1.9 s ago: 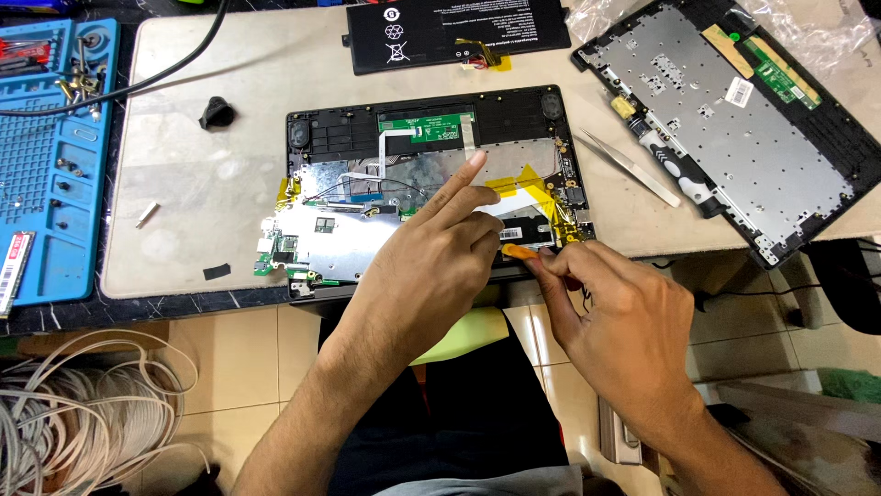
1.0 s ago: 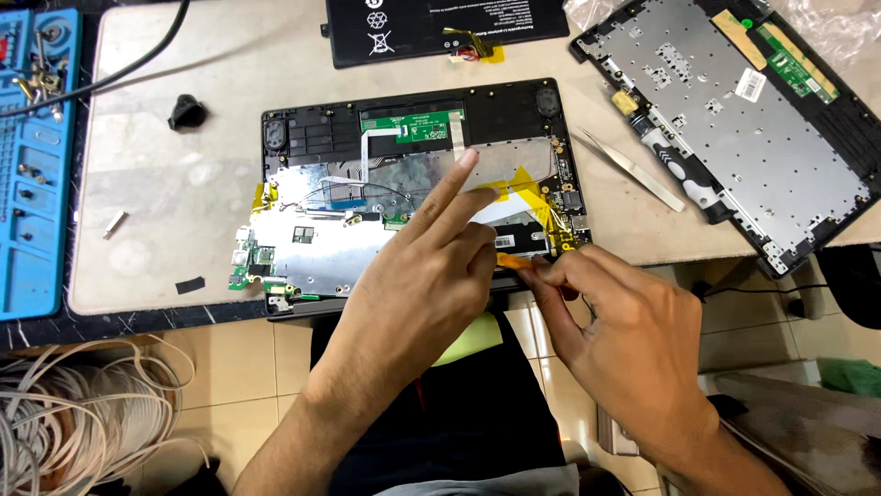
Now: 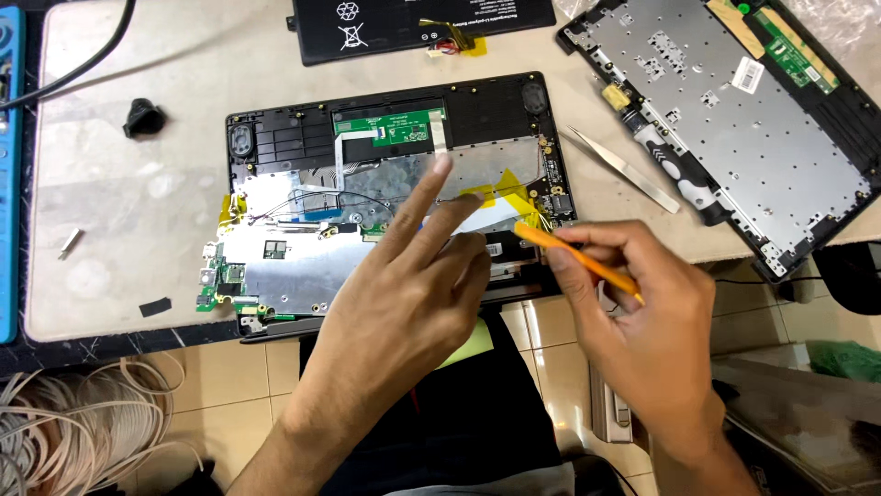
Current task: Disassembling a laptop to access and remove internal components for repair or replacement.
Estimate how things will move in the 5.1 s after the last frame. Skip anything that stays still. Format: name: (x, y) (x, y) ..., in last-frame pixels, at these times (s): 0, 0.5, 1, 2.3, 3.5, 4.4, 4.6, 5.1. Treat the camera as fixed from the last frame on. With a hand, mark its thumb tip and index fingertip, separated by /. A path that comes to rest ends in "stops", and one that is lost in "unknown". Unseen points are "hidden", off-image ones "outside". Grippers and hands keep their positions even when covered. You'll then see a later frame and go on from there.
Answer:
orange plastic pry tool: (592, 265) (558, 224) (556, 215) (549, 199) stops
left hand: (470, 251)/(472, 254) (477, 258)/(455, 294) (461, 258)/(456, 285) (484, 262)/(481, 271) (478, 262)/(473, 273) (498, 253)/(487, 255) (490, 256)/(492, 251) (466, 268)/(478, 260)
right hand: (553, 254)/(563, 235) (512, 221)/(542, 191) (508, 220)/(543, 196) (514, 224)/(540, 207) (512, 223)/(535, 209) (516, 222)/(542, 202) (513, 221)/(541, 202) (540, 218)/(549, 202)

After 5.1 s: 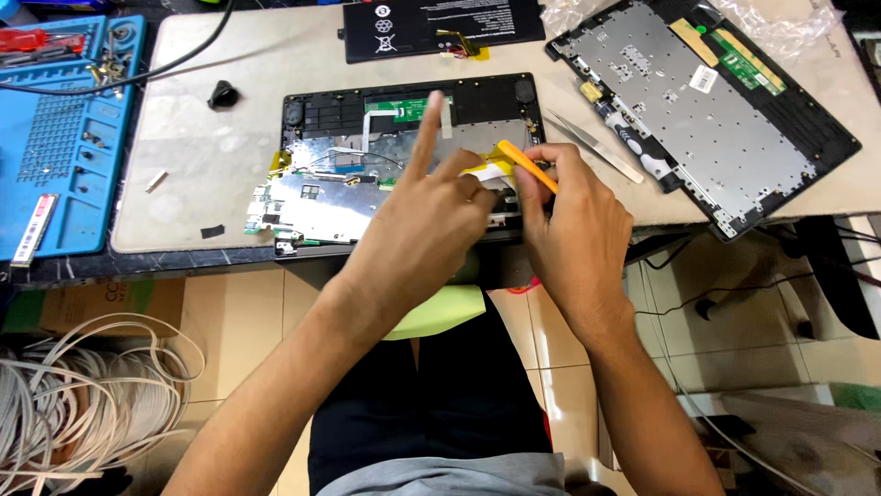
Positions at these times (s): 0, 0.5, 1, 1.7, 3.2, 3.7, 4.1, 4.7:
orange plastic pry tool: (542, 176) (586, 172) (638, 203) stops
left hand: (461, 211)/(472, 209) (491, 206)/(480, 212) (477, 199)/(478, 194) (456, 203)/(456, 215) (449, 205)/(462, 208) (447, 206)/(462, 213) (454, 204)/(466, 201) (442, 208)/(471, 198)
right hand: (521, 169)/(531, 162) (567, 166)/(571, 144) (494, 218)/(497, 207) (482, 222)/(487, 202) (510, 174)/(507, 195) (512, 176)/(513, 203) (512, 159)/(507, 153) (477, 218)/(482, 203)

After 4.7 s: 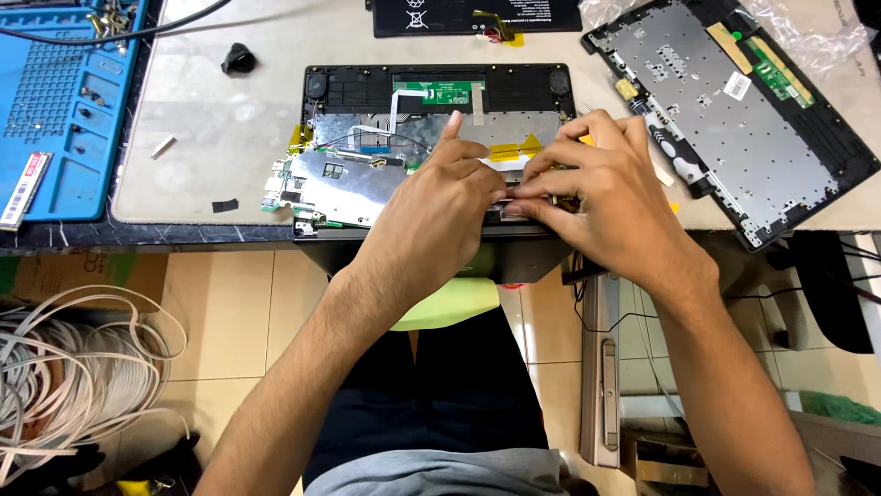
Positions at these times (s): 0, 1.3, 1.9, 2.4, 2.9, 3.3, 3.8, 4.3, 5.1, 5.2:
left hand: (472, 200)/(502, 191) (476, 203)/(490, 199) (477, 205)/(493, 197) (476, 201)/(492, 193) (473, 204)/(494, 195) (475, 200)/(494, 192) (473, 201)/(491, 193) (475, 198)/(490, 201) stops
right hand: (509, 213)/(515, 198) (551, 174)/(543, 201) (527, 170)/(539, 192) (517, 212)/(521, 185) (512, 200)/(522, 195) (530, 176)/(532, 194) (527, 178)/(533, 193) (542, 206)/(531, 185) (541, 174)/(541, 191) (541, 170)/(545, 187)

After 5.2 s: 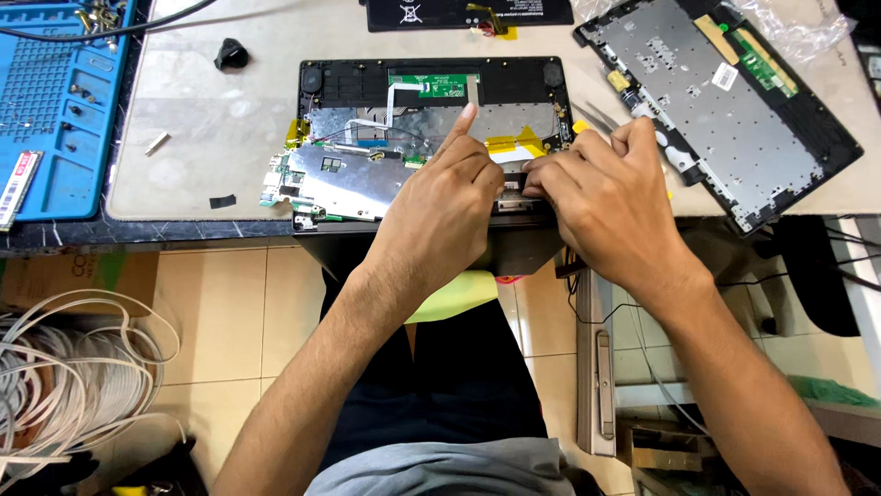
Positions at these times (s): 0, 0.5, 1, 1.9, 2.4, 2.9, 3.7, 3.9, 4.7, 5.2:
left hand: (471, 187)/(485, 197) (474, 184)/(489, 196) (542, 193)/(504, 179) (529, 173)/(530, 170) (537, 199)/(527, 173) (531, 188)/(528, 181) (501, 193)/(523, 176) (492, 203)/(526, 179) (536, 193)/(524, 190) (524, 194)/(510, 189)
right hand: (537, 160)/(541, 177) (544, 155)/(535, 173) (533, 169)/(540, 158) (554, 163)/(550, 152) (558, 165)/(548, 160) (555, 164)/(546, 160) (559, 161)/(546, 157) (562, 159)/(551, 157) (559, 156)/(552, 144) (579, 148)/(564, 141)

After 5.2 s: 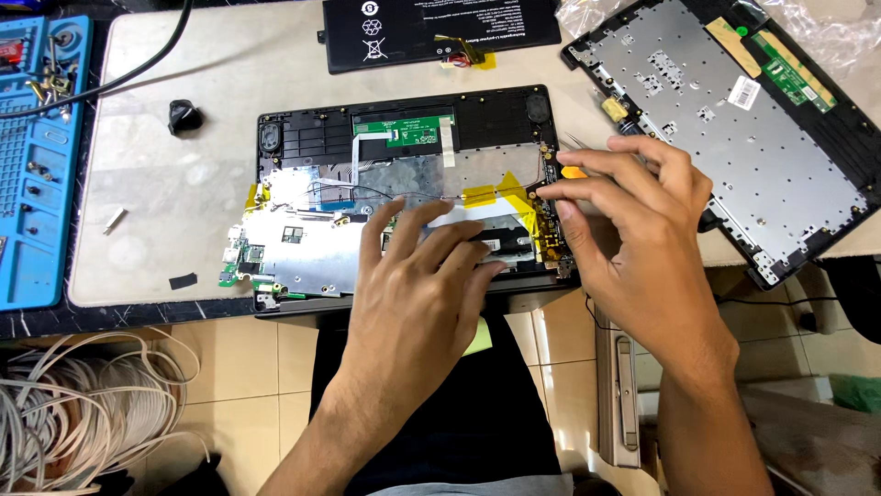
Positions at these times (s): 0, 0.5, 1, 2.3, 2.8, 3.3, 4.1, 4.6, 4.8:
left hand: (498, 262)/(484, 254) (444, 271)/(426, 245) (462, 296)/(428, 244) (457, 301)/(429, 257) (458, 304)/(430, 256) (451, 310)/(427, 261) (445, 317)/(417, 255) (430, 274)/(426, 250) (438, 264)/(430, 259)
right hand: (561, 204)/(544, 194) (474, 268)/(476, 250) (467, 247)/(471, 248) (460, 255)/(452, 241) (445, 263)/(445, 243) (464, 221)/(476, 256) (454, 237)/(459, 246) stops

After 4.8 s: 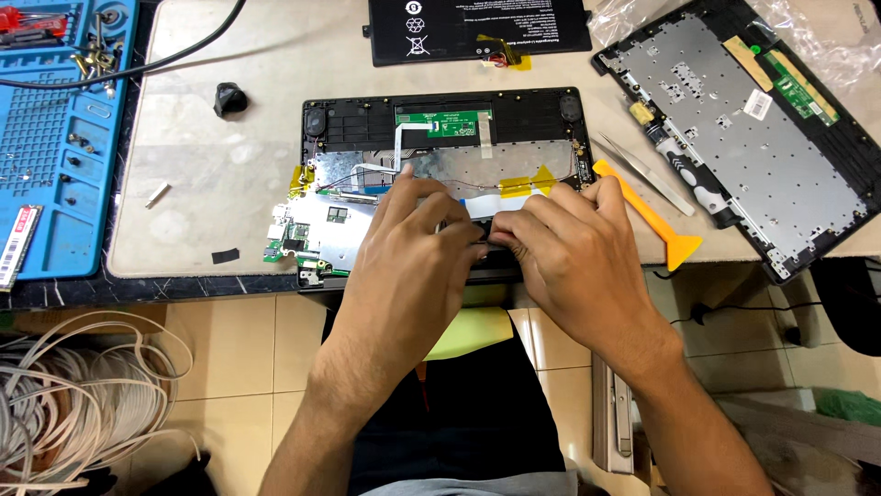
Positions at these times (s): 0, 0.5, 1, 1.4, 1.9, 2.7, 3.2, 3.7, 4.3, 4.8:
left hand: (483, 244)/(475, 239) (461, 215)/(470, 222) (468, 205)/(471, 218) (469, 220)/(485, 218) (429, 242)/(444, 238) (460, 245)/(463, 236) (450, 249)/(467, 246) (452, 244)/(466, 247) (451, 240)/(467, 243) (464, 241)/(488, 233)
right hand: (498, 219)/(502, 229) (498, 216)/(511, 232) (503, 215)/(530, 243) (498, 245)/(508, 240) (500, 260)/(500, 247) (496, 251)/(500, 236) (501, 257)/(500, 240) (501, 253)/(498, 239) stops

